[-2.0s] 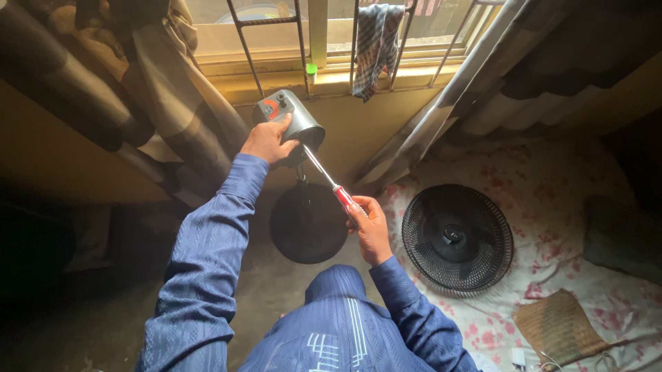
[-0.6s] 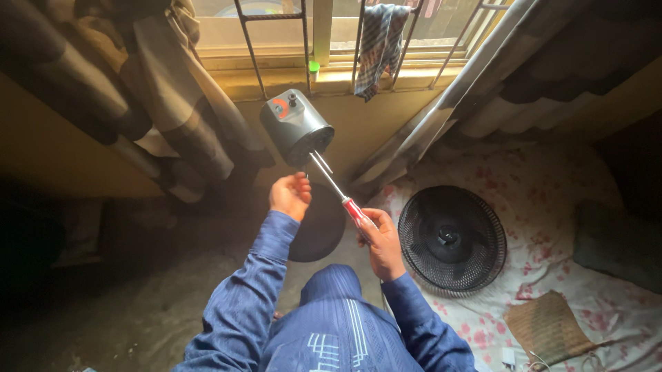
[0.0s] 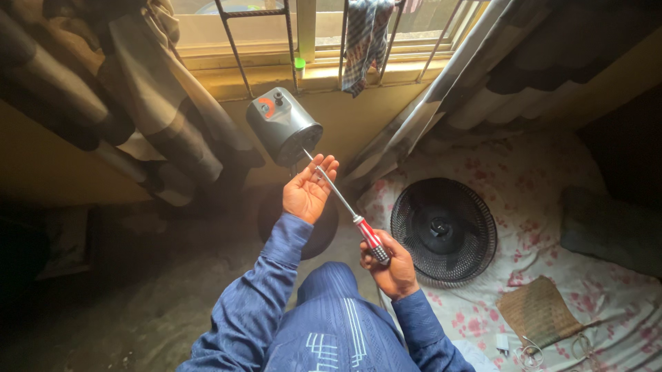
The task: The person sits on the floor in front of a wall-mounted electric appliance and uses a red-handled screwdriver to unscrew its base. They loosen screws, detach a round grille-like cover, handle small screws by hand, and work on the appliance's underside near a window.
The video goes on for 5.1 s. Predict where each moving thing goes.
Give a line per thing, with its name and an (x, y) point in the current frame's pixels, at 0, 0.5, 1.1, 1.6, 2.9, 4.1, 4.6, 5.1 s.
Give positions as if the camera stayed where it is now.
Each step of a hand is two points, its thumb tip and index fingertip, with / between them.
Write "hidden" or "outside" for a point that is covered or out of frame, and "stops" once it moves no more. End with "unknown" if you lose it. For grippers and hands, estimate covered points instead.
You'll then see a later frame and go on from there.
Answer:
red-handled screwdriver: (358, 219) (356, 224) (364, 226) (361, 223) (320, 197) (324, 193) (333, 187) (322, 194)
small metal screw: (316, 180) (312, 185) (308, 182) (289, 197) hidden hidden hidden hidden
left hand: (307, 168)/(320, 157) (314, 172)/(317, 156) (300, 173)/(306, 162) (276, 183)/(288, 173) (270, 154)/(267, 110) stops
right hand: (385, 234)/(371, 232) (379, 239)/(364, 242) (387, 241)/(373, 244) (386, 240)/(375, 236) (334, 216)/(334, 207) (347, 207)/(340, 202) (358, 196)/(352, 194) (344, 205)/(336, 211)

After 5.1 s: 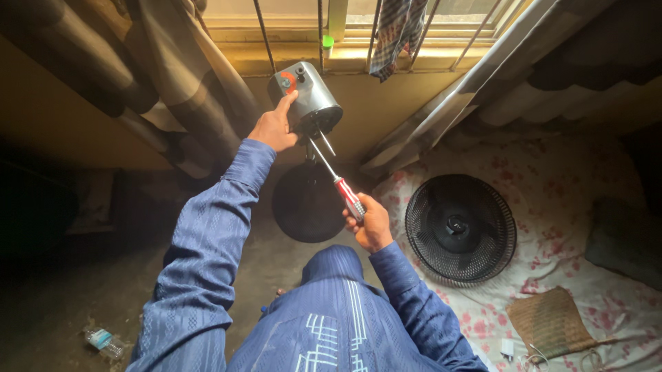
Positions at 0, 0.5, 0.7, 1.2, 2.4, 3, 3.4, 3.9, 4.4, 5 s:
red-handled screwdriver: (338, 180) (340, 177) (343, 176) (336, 179) (347, 179) (349, 177) (352, 177) (353, 177) (347, 179) (349, 173)
left hand: (292, 135)/(294, 92) (293, 133)/(295, 90) (293, 134)/(295, 90) (295, 133)/(295, 89) (301, 133)/(305, 90) (303, 133)/(304, 90) (306, 131)/(307, 89) (305, 132)/(309, 90) (305, 131)/(308, 87) (302, 130)/(302, 85)
right hand: (360, 194)/(351, 199) (361, 194)/(360, 191) (365, 193)/(364, 191) (360, 196)/(349, 198) (375, 195)/(359, 197) (364, 199)/(373, 189) (364, 198)/(374, 187) (376, 191)/(368, 190) (366, 197)/(358, 199) (366, 192)/(370, 184)

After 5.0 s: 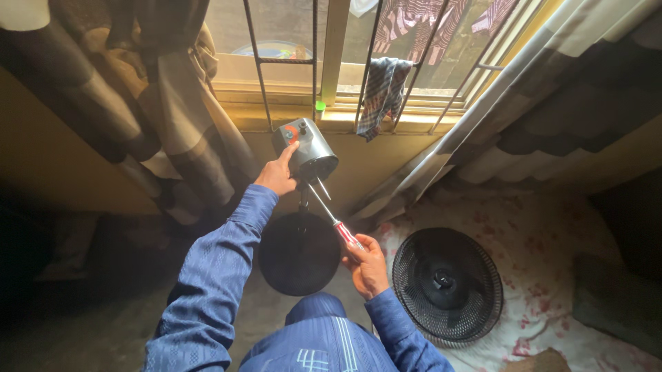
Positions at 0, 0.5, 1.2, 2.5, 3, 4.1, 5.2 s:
red-handled screwdriver: (337, 223) (340, 225) (330, 224) (337, 226) (334, 225) (338, 233) (342, 269)
left hand: (294, 181)/(296, 142) (295, 183)/(299, 143) (287, 177)/(299, 139) (293, 178)/(306, 141) (292, 178)/(304, 138) (303, 182)/(314, 181) (291, 218)/(308, 217)
right hand: (354, 243)/(357, 235) (358, 243)/(364, 237) (348, 242)/(348, 235) (349, 238)/(347, 238) (348, 241)/(346, 239) (349, 251)/(352, 246) (359, 290)/(361, 282)

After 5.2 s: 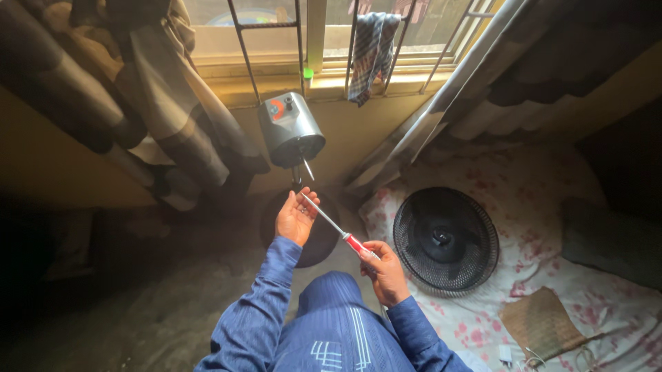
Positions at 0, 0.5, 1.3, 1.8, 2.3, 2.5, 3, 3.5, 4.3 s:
red-handled screwdriver: (345, 236) (343, 244) (361, 231) (349, 208) (340, 196) (338, 195) stops
left hand: (289, 192)/(306, 189) (298, 199)/(303, 195) (290, 206)/(297, 196) (295, 156)/(280, 135) (289, 153)/(295, 108) (288, 152)/(295, 110) stops
right hand: (364, 254)/(365, 247) (360, 259)/(360, 253) (381, 247)/(378, 242) (364, 227)/(362, 219) (354, 217)/(353, 209) (353, 214)/(351, 207) (351, 212)/(349, 205) (351, 210)/(349, 204) (358, 207)/(352, 206)

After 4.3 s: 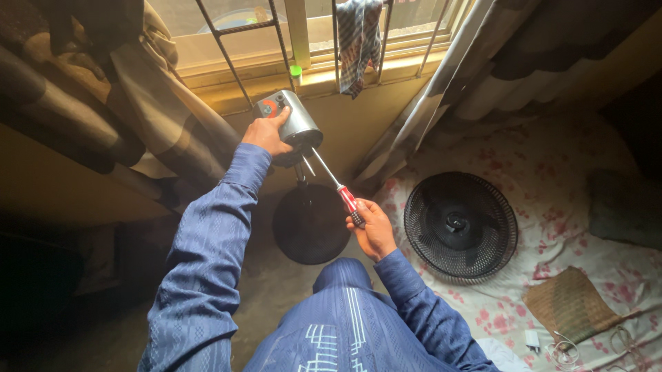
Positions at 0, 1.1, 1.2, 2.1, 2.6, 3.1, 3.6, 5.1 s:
right hand: (361, 203)/(356, 202) (360, 207)/(344, 218) (357, 208)/(349, 214) (362, 204)/(356, 205) (362, 206)/(370, 194) (372, 200)/(366, 200) (378, 202)/(357, 211) (384, 200)/(372, 203)

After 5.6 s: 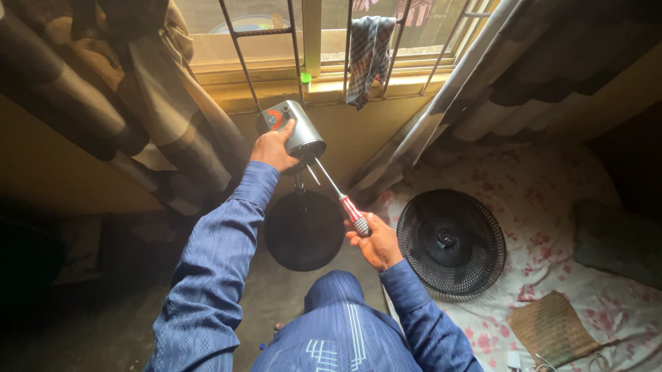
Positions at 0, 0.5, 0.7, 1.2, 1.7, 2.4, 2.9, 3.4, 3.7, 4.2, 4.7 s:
right hand: (367, 216)/(355, 214) (366, 214)/(369, 207) (379, 212)/(360, 215) (381, 209)/(368, 209) (367, 213)/(352, 210) (370, 211)/(353, 212) (365, 213)/(351, 214) (359, 214)/(356, 212) (357, 217)/(349, 217) (356, 218)/(354, 213) (355, 216)/(353, 211)

